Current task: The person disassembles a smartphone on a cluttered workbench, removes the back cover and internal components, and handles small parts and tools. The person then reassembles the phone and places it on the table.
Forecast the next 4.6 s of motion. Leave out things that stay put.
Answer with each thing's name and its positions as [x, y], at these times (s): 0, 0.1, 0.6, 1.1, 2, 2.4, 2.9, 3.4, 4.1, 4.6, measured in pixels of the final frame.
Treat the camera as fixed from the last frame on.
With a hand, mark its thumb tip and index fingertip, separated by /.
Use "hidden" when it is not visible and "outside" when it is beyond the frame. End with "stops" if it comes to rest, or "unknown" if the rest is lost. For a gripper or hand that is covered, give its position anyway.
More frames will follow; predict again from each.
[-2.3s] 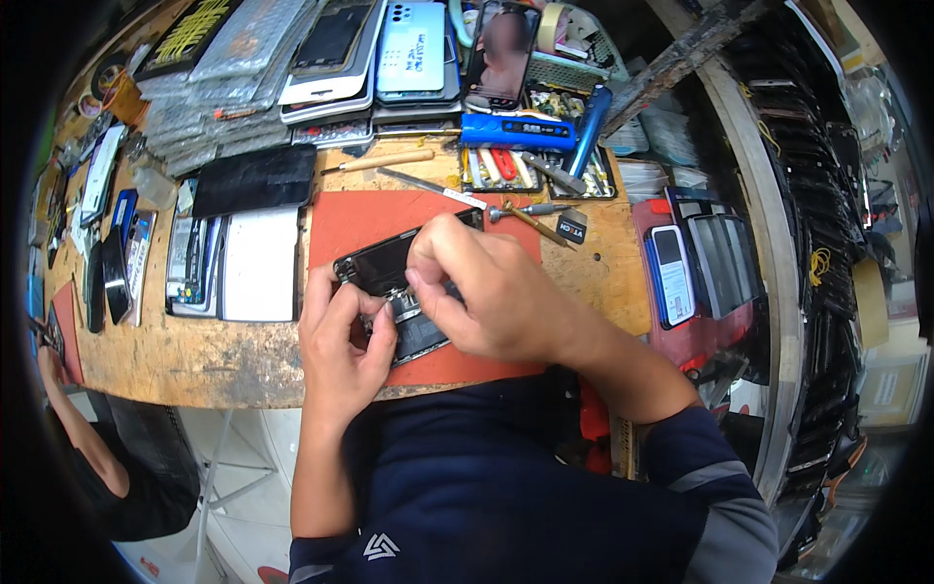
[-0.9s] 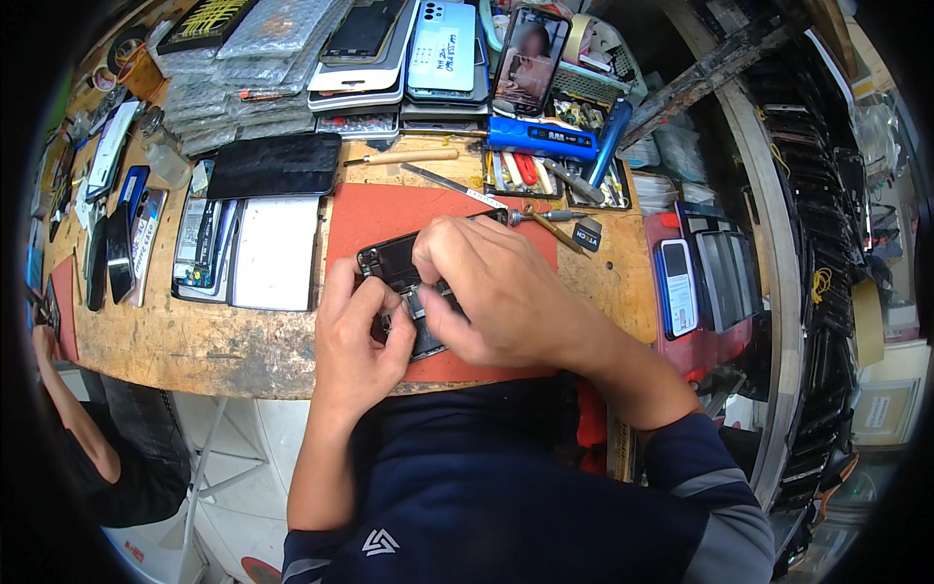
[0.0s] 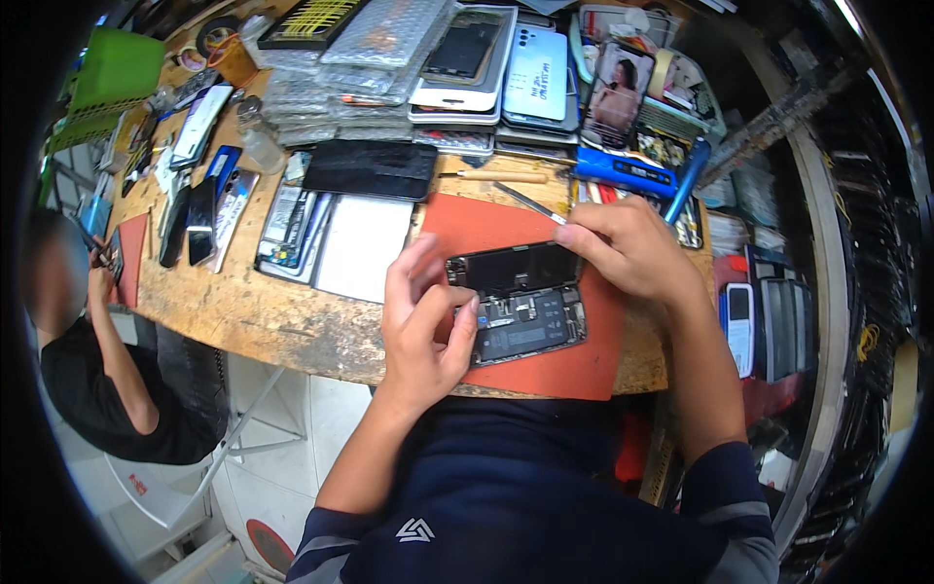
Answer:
black phone display panel: [514, 269] [512, 269] [506, 268] [509, 270] [518, 268] [514, 267] [494, 267] [503, 262] stops
opened phone body with battery: [525, 324] [525, 324] [525, 324] [525, 324] [525, 324] [525, 324] [525, 324] [525, 324] [474, 349] [475, 336]
left hand: [466, 305]/[464, 297] [421, 289]/[417, 281] [355, 264]/[358, 252] [423, 321]/[431, 308] [480, 336]/[480, 338] [477, 332]/[480, 325] [432, 294]/[421, 246] [433, 298]/[433, 251] [449, 298]/[440, 265] [468, 337]/[470, 319]
right hand: [559, 236]/[584, 246] [562, 241]/[579, 249] [550, 257]/[558, 251] [549, 255]/[557, 255] [547, 244]/[557, 252] [543, 242]/[553, 250] [594, 222]/[589, 221] [508, 315]/[508, 295] [495, 352]/[483, 332] [506, 338]/[511, 309]

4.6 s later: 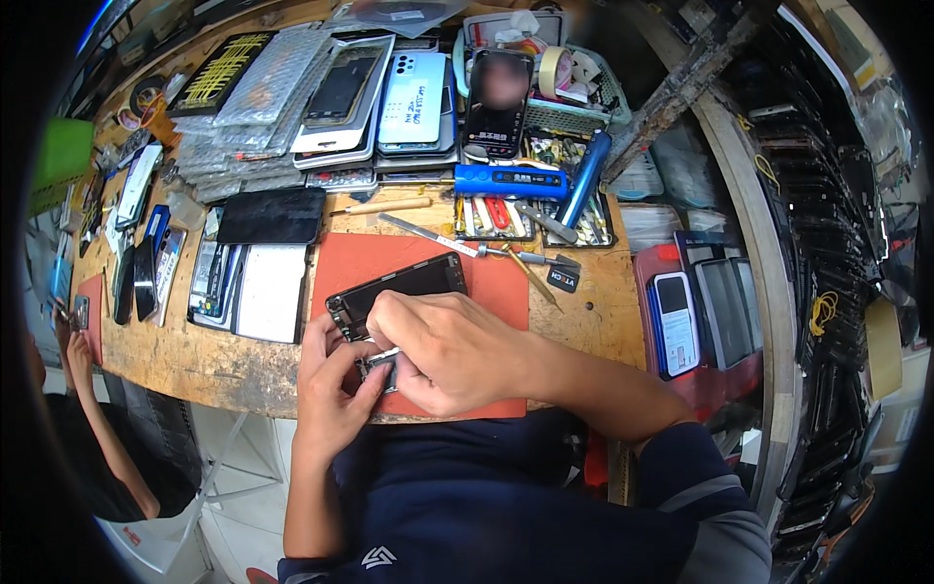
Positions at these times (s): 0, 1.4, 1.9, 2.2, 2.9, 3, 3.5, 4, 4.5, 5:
opened phone body with battery: [382, 365] [425, 347] stops
left hand: [377, 366]/[374, 350] [256, 300]/[253, 291] [377, 363]/[383, 350] [379, 364]/[376, 363] [246, 306]/[241, 298] [237, 296]/[230, 286] [388, 408]/[405, 350] [397, 393]/[417, 342] [367, 379]/[405, 340] [326, 396]/[352, 347]
right hand: [400, 364]/[393, 337] [442, 288]/[450, 273] [434, 277]/[442, 269] stops

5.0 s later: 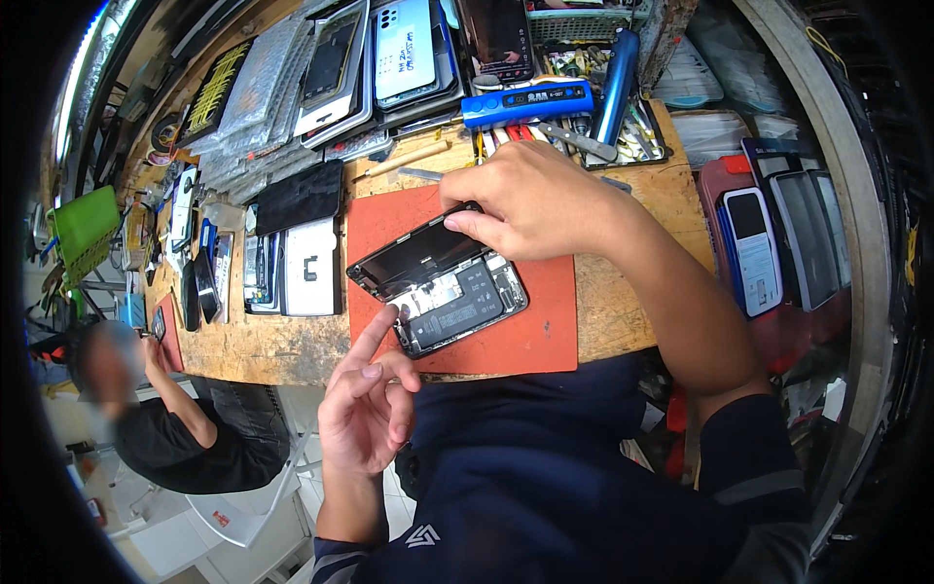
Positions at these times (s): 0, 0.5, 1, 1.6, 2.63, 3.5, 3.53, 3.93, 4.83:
black phone display panel: [417, 254] [419, 254] [418, 254] [419, 253] [421, 253] [419, 257] [420, 256] [419, 252] [346, 235]
left hand: [359, 363]/[392, 309] [404, 360]/[429, 308] [383, 349]/[413, 303] [392, 346]/[416, 298] [431, 302]/[428, 297] [440, 303]/[430, 311] [439, 304]/[430, 312] [410, 297]/[401, 285] [285, 205]/[299, 205]
right hand: [458, 225]/[467, 214] [457, 227]/[468, 214] [454, 226]/[468, 213] [456, 230]/[464, 216] [453, 232]/[466, 214] [458, 235]/[472, 216] [458, 237]/[472, 217] [451, 224]/[471, 214] [451, 185]/[461, 175]

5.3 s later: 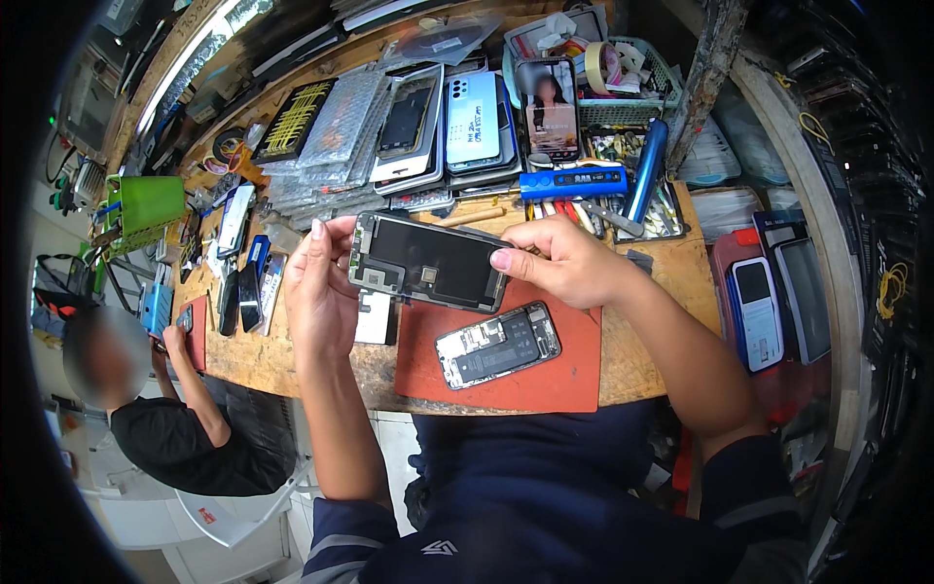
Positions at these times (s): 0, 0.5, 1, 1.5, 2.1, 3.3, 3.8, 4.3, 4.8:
black phone display panel: [430, 263] [430, 262] [431, 264] [429, 268] [408, 256] [419, 259] stops
opened phone body with battery: [498, 346] [498, 346] [498, 346] [498, 346] [498, 346] [495, 349] [471, 360] [470, 359] [455, 373]
left hand: [314, 227]/[347, 219] [335, 236]/[351, 219] [336, 233]/[354, 226] [354, 233]/[368, 240] [353, 216]/[364, 228] [471, 395]/[433, 328] [475, 396]/[429, 329] stops
right hand: [490, 261]/[513, 280] [492, 257]/[528, 276] [488, 259]/[522, 275] [482, 265]/[518, 275] [486, 252]/[510, 260] [491, 286]/[480, 268] [467, 338]/[449, 319] [463, 339]/[446, 326] [459, 379]/[446, 348]

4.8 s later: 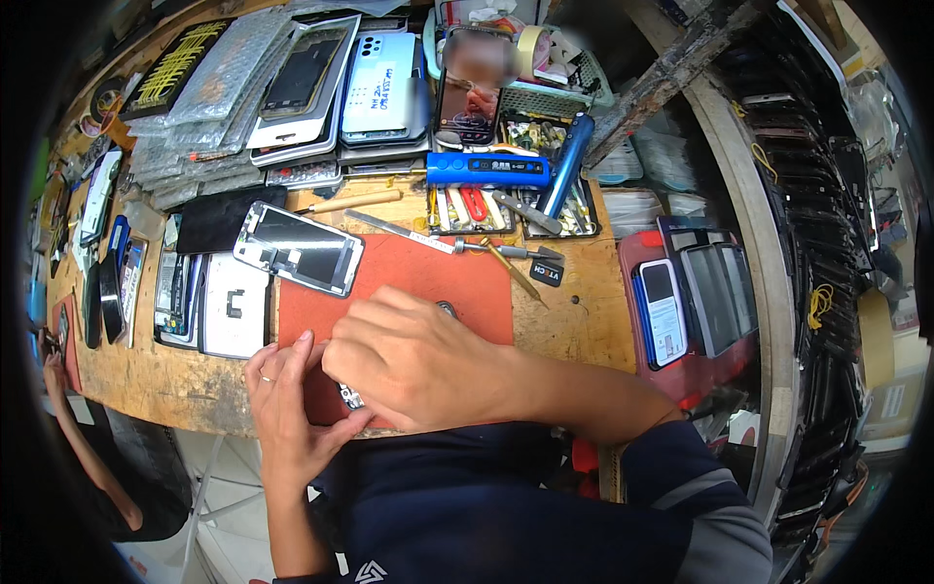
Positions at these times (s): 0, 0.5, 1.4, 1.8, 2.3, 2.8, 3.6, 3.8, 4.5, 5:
opened phone body with battery: [355, 394] [377, 372] [383, 373] [386, 366] [399, 360] [384, 360] [374, 375] [374, 375] [377, 368] [389, 363]
left hand: [370, 409]/[309, 335] [389, 385]/[352, 329] [327, 332]/[333, 312] [336, 331]/[341, 319] [365, 350]/[361, 342] [346, 335]/[335, 336] [333, 332]/[321, 335] [330, 331]/[322, 337] [349, 338]/[335, 338] [346, 337]/[345, 334]
right hand: [361, 402]/[343, 368] [386, 366]/[374, 338] [381, 356]/[372, 334] [395, 353]/[380, 329] [384, 321]/[389, 303] [381, 329]/[386, 321] [375, 342]/[377, 336] [378, 361]/[375, 348] [392, 348]/[381, 332] [383, 329]/[387, 314]

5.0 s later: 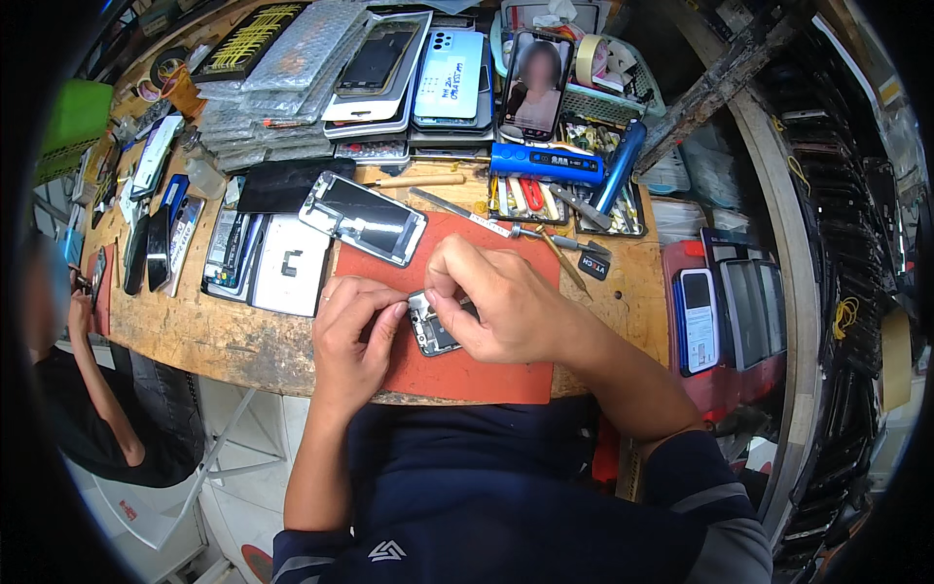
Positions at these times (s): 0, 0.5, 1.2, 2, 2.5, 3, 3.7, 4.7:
opened phone body with battery: [441, 327] [430, 331] [424, 336] [448, 317] [460, 314] [460, 314] [460, 314] [473, 319]
left hand: [398, 305]/[397, 302] [396, 305]/[391, 304] [400, 332]/[395, 329] [403, 333]/[402, 320] [401, 332]/[399, 326] [263, 291]/[257, 283] [239, 292]/[235, 285] [407, 328]/[403, 329]
right hand: [438, 297]/[444, 282] [429, 311]/[434, 301] [443, 328]/[431, 305] [436, 305]/[444, 285] [443, 279]/[462, 271] [474, 239]/[478, 226] [473, 238]/[478, 223] [462, 237]/[468, 217]

